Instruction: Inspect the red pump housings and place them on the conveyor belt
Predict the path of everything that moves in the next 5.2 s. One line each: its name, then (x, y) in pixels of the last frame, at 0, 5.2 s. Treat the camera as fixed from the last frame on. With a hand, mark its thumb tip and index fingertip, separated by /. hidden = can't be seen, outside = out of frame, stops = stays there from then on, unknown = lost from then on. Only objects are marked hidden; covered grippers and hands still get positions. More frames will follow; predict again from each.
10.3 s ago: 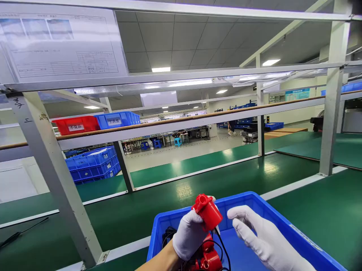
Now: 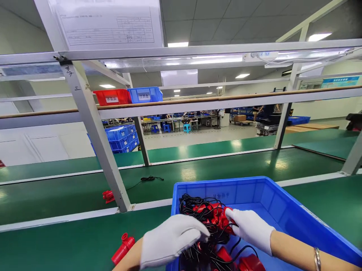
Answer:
red pump housing with black cord: (222, 218) (165, 179)
left hand: (199, 233)/(210, 243) (206, 208)/(205, 216)
right hand: (234, 225)/(230, 223) (219, 227)/(215, 220)

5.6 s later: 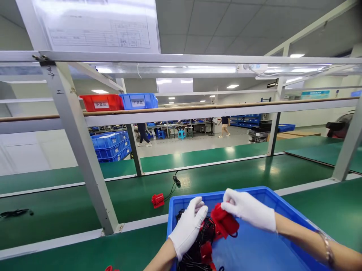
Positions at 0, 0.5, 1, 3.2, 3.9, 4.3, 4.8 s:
red pump housing with black cord: (225, 221) (219, 210) (234, 213) (180, 201) stops
red pump housing with black cord: hidden hidden hidden hidden (244, 217) (239, 201) (234, 212)
left hand: (208, 208)/(204, 199) (199, 189)/(221, 195) (227, 232)/(209, 194) (258, 245)/(255, 241) (234, 189)/(239, 189) unknown
right hand: (223, 204)/(226, 208) (221, 233)/(214, 207) (227, 215)/(232, 216) (263, 251)/(266, 247) (249, 226)/(241, 219) (238, 207)/(233, 191) (249, 233)/(245, 200)

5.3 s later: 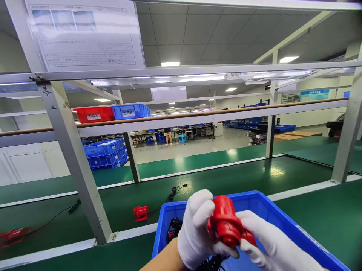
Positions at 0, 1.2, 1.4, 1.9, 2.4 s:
red pump housing with black cord: (226, 222) (210, 186) stops
red pump housing with black cord: hidden hidden (208, 237) (207, 239) (224, 212)
right hand: (237, 243)/(227, 240) (217, 180)/(221, 180) (210, 197)/(212, 201) (210, 238)/(206, 237) (224, 194)/(226, 198)

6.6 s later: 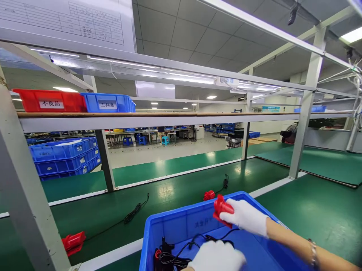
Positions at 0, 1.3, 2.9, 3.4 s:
red pump housing with black cord: (223, 211) (239, 230) (256, 132) (232, 188)
right hand: (223, 215)/(226, 215) (241, 261)/(230, 212) (259, 131)/(264, 137) (227, 180)/(231, 180)

